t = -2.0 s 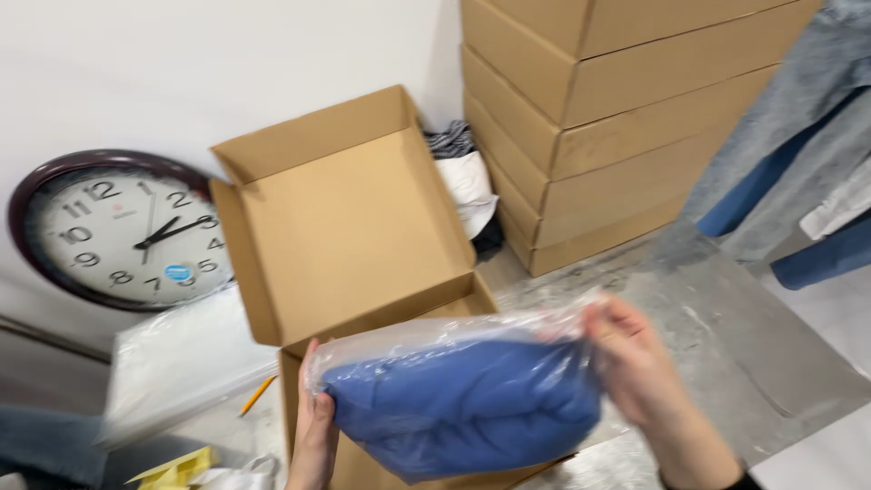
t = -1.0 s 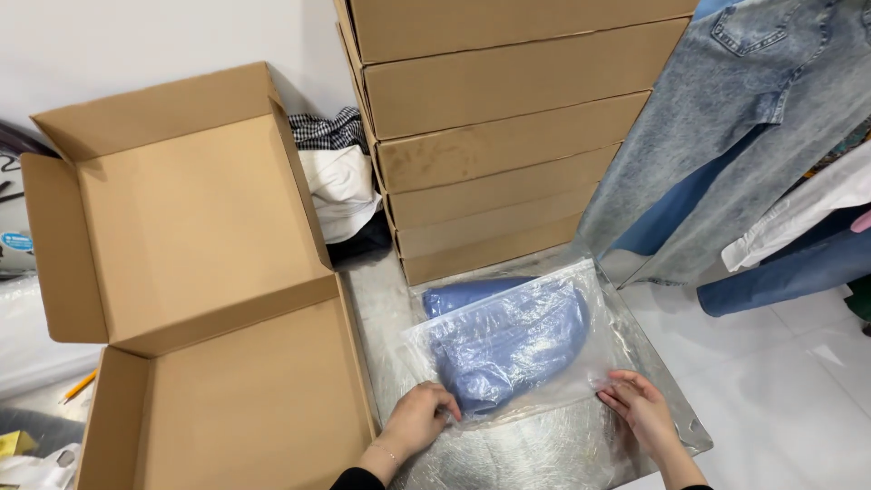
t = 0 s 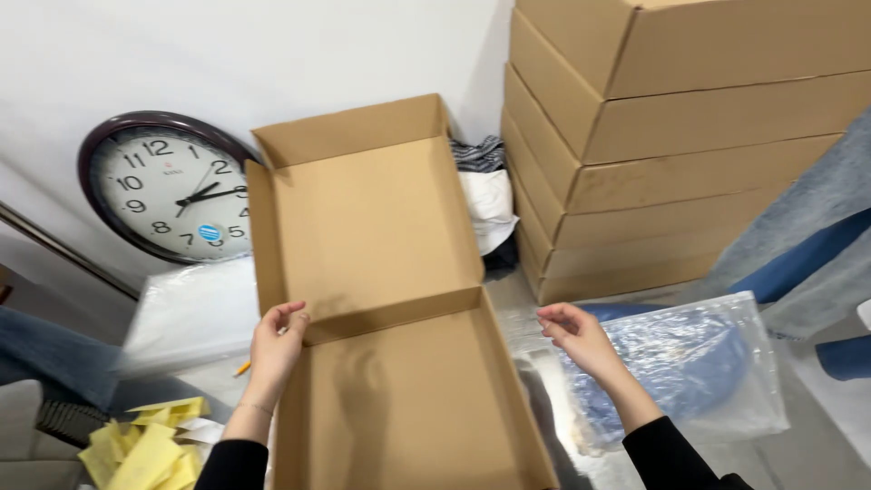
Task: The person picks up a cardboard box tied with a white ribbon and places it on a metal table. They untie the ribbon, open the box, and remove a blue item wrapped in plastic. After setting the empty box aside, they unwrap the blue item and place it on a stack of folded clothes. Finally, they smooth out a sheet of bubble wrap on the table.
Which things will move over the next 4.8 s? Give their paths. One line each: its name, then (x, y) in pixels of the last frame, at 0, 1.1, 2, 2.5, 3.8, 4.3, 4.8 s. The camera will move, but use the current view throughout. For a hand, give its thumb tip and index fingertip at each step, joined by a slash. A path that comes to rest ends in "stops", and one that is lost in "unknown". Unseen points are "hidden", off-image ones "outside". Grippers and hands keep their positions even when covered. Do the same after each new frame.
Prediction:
brown cardboard mailer box: (388, 313) (354, 339) (370, 322) (372, 317) (402, 446) (406, 425) (370, 338)
left hand: (306, 317)/(302, 305) (206, 366)/(222, 336) (255, 271)/(246, 273) (230, 325)/(239, 304) outside outside/(186, 467) (197, 387)/(207, 363)
right hand: (543, 325)/(540, 313) (504, 377)/(489, 365) (504, 377)/(488, 373) (511, 379)/(493, 371) (548, 485)/(542, 466) (624, 394)/(587, 361) (543, 304)/(540, 295)

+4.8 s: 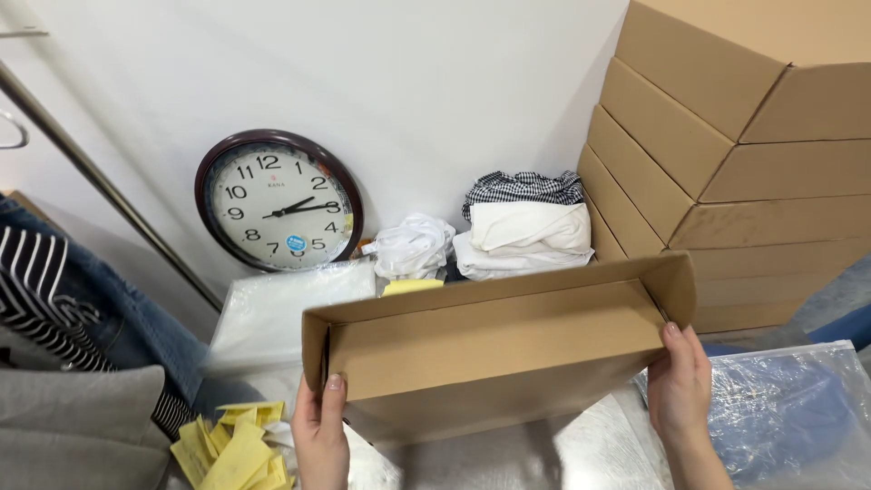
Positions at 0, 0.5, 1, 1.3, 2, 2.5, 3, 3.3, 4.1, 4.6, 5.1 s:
brown cardboard mailer box: (497, 347) (480, 338) (485, 350) (500, 376) outside (522, 489) outside outside outside outside outside
left hand: (335, 381)/(338, 359) (332, 345)/(321, 311) (337, 359)/(341, 328) (332, 422)/(321, 356) outside outside (768, 398)/(643, 281) outside outside/(794, 3) (855, 29)/(773, 6) (702, 220)/(652, 205)
right hand: (668, 327)/(661, 319) (646, 300)/(638, 286) (644, 310)/(638, 300) (677, 360)/(679, 318) outside outside outside outside outside outside outside

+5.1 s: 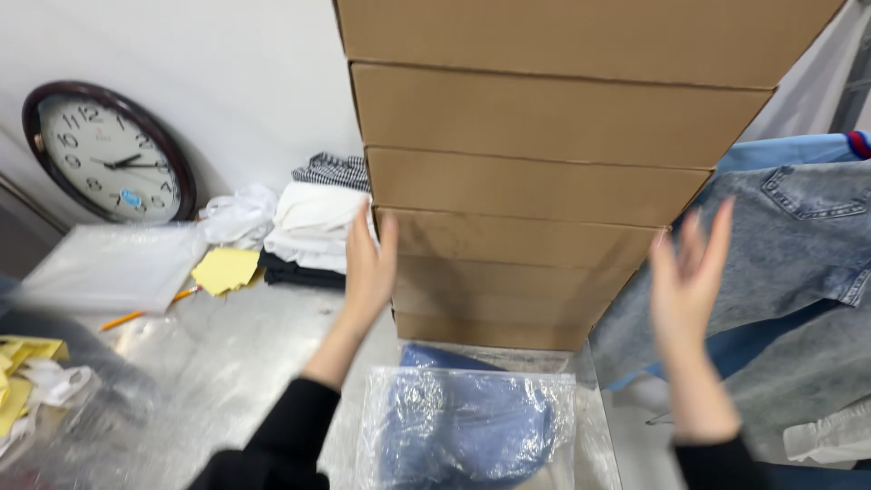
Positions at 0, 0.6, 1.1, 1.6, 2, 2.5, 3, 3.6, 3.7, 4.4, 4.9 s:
folded blue garment: (465, 419) (459, 423) (287, 399) (252, 349) (234, 342) (246, 336) stops
clear plastic zip bag: (470, 425) (466, 430) (274, 406) (220, 348) (172, 340) (195, 408) (193, 418) (189, 433) (184, 434) (180, 429) (95, 431)
left hand: (390, 220)/(366, 199) (376, 444)/(377, 442) (212, 429)/(216, 428) (189, 359)/(191, 360) (158, 335)/(164, 336) outside outside outside outside outside outside
right hand: (660, 239)/(728, 207) (538, 428)/(540, 447) (352, 391)/(360, 401) (283, 335)/(320, 345) (278, 341)/(301, 330) outside outside outside outside outside outside

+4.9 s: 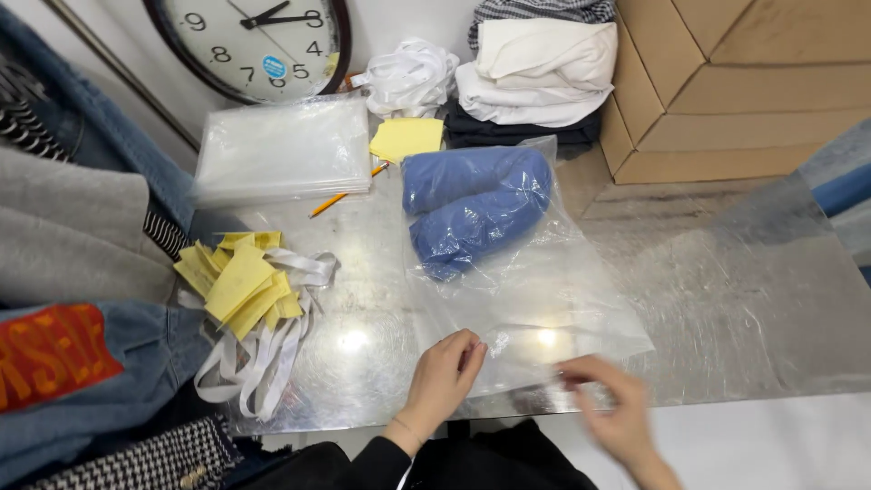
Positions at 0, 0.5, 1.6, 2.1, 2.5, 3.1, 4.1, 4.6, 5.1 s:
folded blue garment: (474, 207) (481, 224) (510, 238) (529, 276) (558, 294) (622, 376) (609, 230) (550, 191) outside
clear plastic zip bag: (504, 272) (554, 281) (571, 250) (588, 293) (612, 319) (524, 281) (441, 233) stops
left hand: (482, 348)/(477, 362) (551, 357)/(553, 352) (454, 228)/(461, 240) (461, 252)/(471, 266) (506, 269)/(509, 278) (418, 176)/(422, 180) (560, 187)/(563, 187) (509, 136)/(518, 149) outside/(509, 0)
right hand: (575, 386)/(557, 373) (497, 236)/(531, 244) (556, 220)/(526, 238) (583, 291)/(560, 295) (601, 327)/(583, 326) (671, 380)/(656, 378) (665, 231)/(624, 232) (580, 169)/(562, 178) outside

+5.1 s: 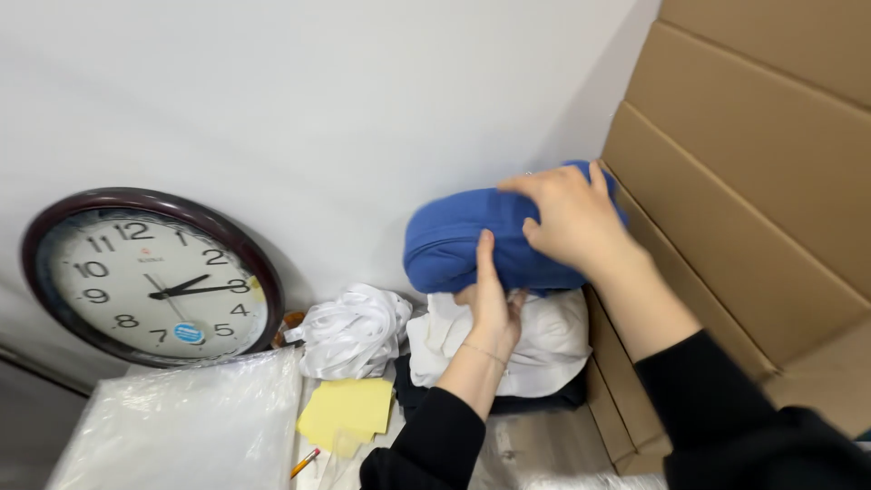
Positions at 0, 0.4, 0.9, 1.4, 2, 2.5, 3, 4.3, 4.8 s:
clear plastic zip bag: (544, 476) (544, 476) (544, 476) (544, 476) outside outside outside outside outside
left hand: (488, 214)/(459, 277) (490, 278)/(476, 293) (437, 384)/(436, 363) outside outside outside outside outside outside
right hand: (529, 223)/(503, 189) (513, 265)/(505, 229) (534, 278)/(537, 238) unknown

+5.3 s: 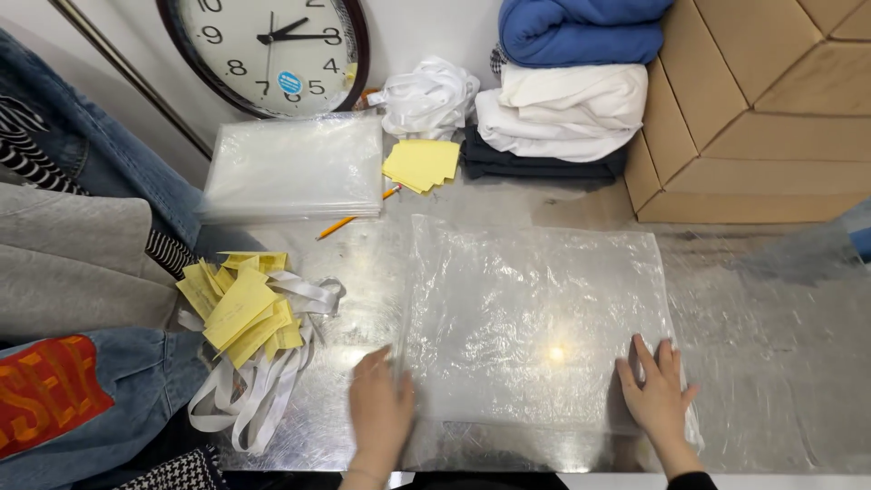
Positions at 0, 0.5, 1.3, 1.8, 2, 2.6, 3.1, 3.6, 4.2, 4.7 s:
clear plastic zip bag: (538, 327) (534, 326) (535, 291) (562, 293) (543, 299) (535, 322) (511, 311) (502, 310) (544, 328) (589, 375)
left hand: (410, 373)/(396, 350) (483, 346)/(471, 306) (537, 270)/(532, 233) (424, 240)/(414, 213) (446, 274)/(428, 246) (434, 380)/(421, 341) (414, 359)/(396, 318) (621, 470)/(623, 443) (658, 467)/(633, 448) (671, 446)/(670, 441)
right hand: (618, 361)/(633, 337) (554, 334)/(557, 302) (534, 256)/(529, 227) (625, 250)/(637, 231) (609, 264)/(631, 232) (591, 390)/(597, 355) (652, 399)/(634, 389) (646, 418)/(634, 403) (643, 435)/(632, 427) (673, 428)/(653, 417)

